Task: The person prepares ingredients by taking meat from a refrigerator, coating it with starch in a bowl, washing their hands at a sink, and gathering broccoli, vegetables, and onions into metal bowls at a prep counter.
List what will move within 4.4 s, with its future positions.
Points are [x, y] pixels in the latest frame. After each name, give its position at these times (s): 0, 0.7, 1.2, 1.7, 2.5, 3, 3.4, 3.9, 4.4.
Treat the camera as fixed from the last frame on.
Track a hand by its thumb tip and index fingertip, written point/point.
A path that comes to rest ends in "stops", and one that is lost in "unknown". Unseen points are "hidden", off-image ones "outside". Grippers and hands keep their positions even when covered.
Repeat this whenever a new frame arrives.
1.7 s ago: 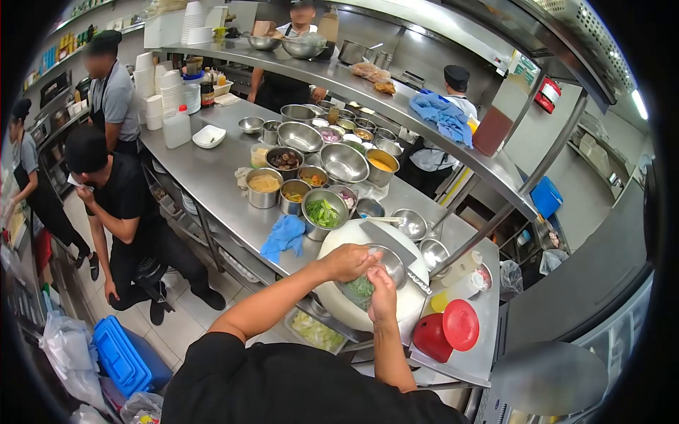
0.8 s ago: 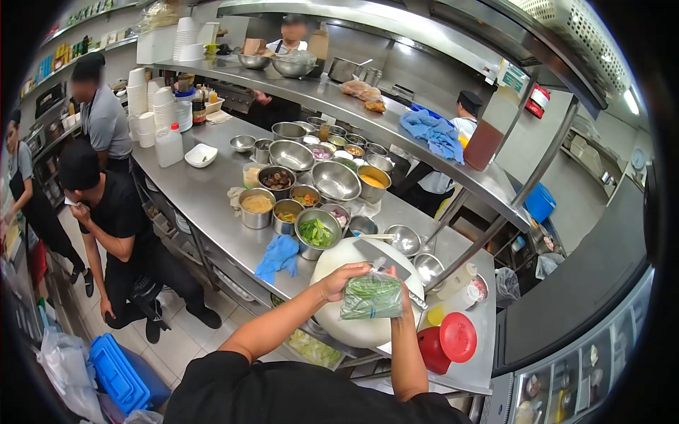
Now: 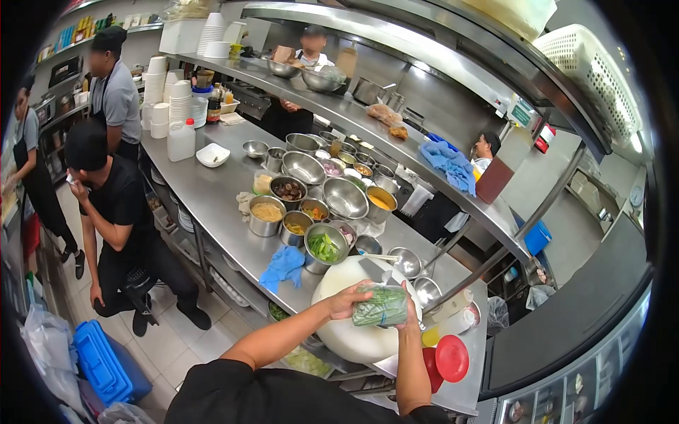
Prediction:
clear plastic bean bag: [380, 306] [376, 306] [382, 295] [370, 287] [370, 262] [360, 240] [281, 247] [201, 294] [211, 278]
left hand: [371, 293]/[378, 287] [378, 297]/[373, 287] [372, 305]/[366, 286] [359, 261]/[371, 265] [349, 245]/[368, 244] [348, 226]/[361, 222] [283, 227]/[288, 234] [211, 266]/[216, 269] [228, 251]/[230, 256]
right hand: [406, 282]/[382, 286] [405, 286]/[403, 292] [403, 287]/[399, 286] [406, 296]/[400, 293] [405, 305]/[406, 302] [396, 239]/[398, 236] [323, 79]/[330, 69] [325, 77]/[332, 71] [325, 88]/[328, 83]

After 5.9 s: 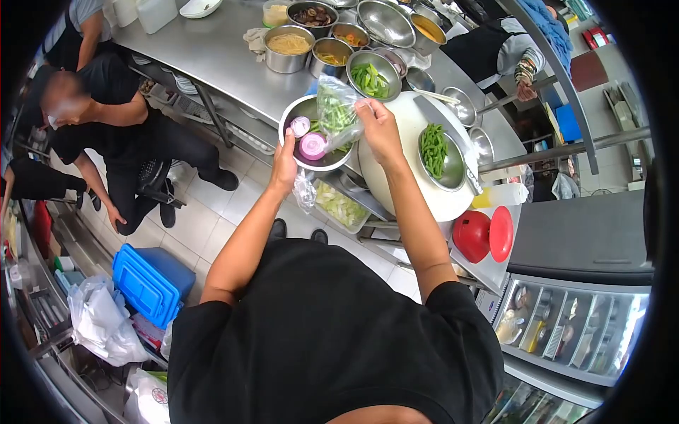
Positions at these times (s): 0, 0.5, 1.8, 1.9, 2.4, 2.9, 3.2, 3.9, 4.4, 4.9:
clear plastic bean bag: [304, 193] [299, 186] [332, 175] [339, 172] [409, 152] [447, 174] [450, 165] [440, 149] [373, 147] [303, 183]
steel mixing bowl: [316, 134] [319, 129] [371, 123] [383, 119] [457, 123] [500, 153] [497, 154] [489, 135] [436, 120] [343, 135]
clear plastic bag of chopped greens: [337, 110] [373, 96] [437, 113] stops
large red onion half: [313, 146] [314, 144] [409, 106] [397, 110] [487, 132] [479, 178] [486, 175] [488, 145] [481, 121] [357, 139]
small red onion half: [300, 126] [303, 123] [355, 112] [371, 107] [483, 118] [486, 166] [489, 165] [483, 137] [475, 112] [361, 133]
small bunch of green beans: [337, 145] [333, 134] [366, 128] [376, 132] [429, 120] [446, 157] [441, 162] stops
left hand: [286, 131]/[302, 128] [287, 125]/[305, 125] [341, 102]/[354, 104] [357, 95]/[369, 99] [455, 99]/[446, 95] [491, 149]/[497, 132] [493, 145]/[502, 128] [491, 122]/[488, 106] [423, 85]/[415, 90] [314, 124]/[317, 133]
right hand: [358, 103]/[351, 104] [396, 90]/[383, 85] [387, 120]/[390, 103] [389, 117]/[392, 98] [477, 128]/[475, 121] [482, 168]/[476, 165] [485, 166]/[481, 165] [477, 148]/[481, 144] [470, 126]/[470, 119] [360, 146]/[367, 131]

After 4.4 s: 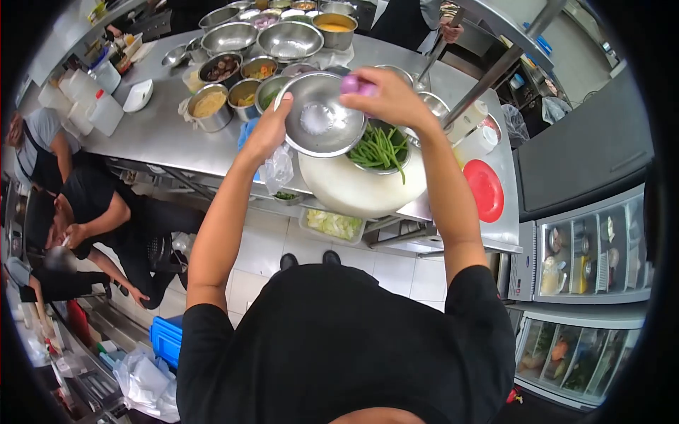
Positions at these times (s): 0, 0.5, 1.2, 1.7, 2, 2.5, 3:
clear plastic bean bag: [276, 170] [259, 220] [266, 212] [253, 225] [267, 219] [293, 209] [269, 223]
steel mixing bowl: [321, 114] [274, 164] [270, 159] stops
large red onion half: [364, 89] [270, 167] stops
small red onion half: [350, 84] [269, 160] stops
left hand: [288, 92]/[299, 96] [246, 166]/[258, 171] [245, 167]/[252, 174] [229, 179]/[238, 184] [259, 162]/[263, 163] [305, 151]/[306, 151] [276, 166]/[279, 169]
right hand: [346, 102]/[353, 93] [277, 171]/[281, 154] [387, 146]/[384, 134] [387, 144]/[383, 126] [389, 137]/[388, 128] [395, 127]/[391, 125] [399, 127]/[393, 122]

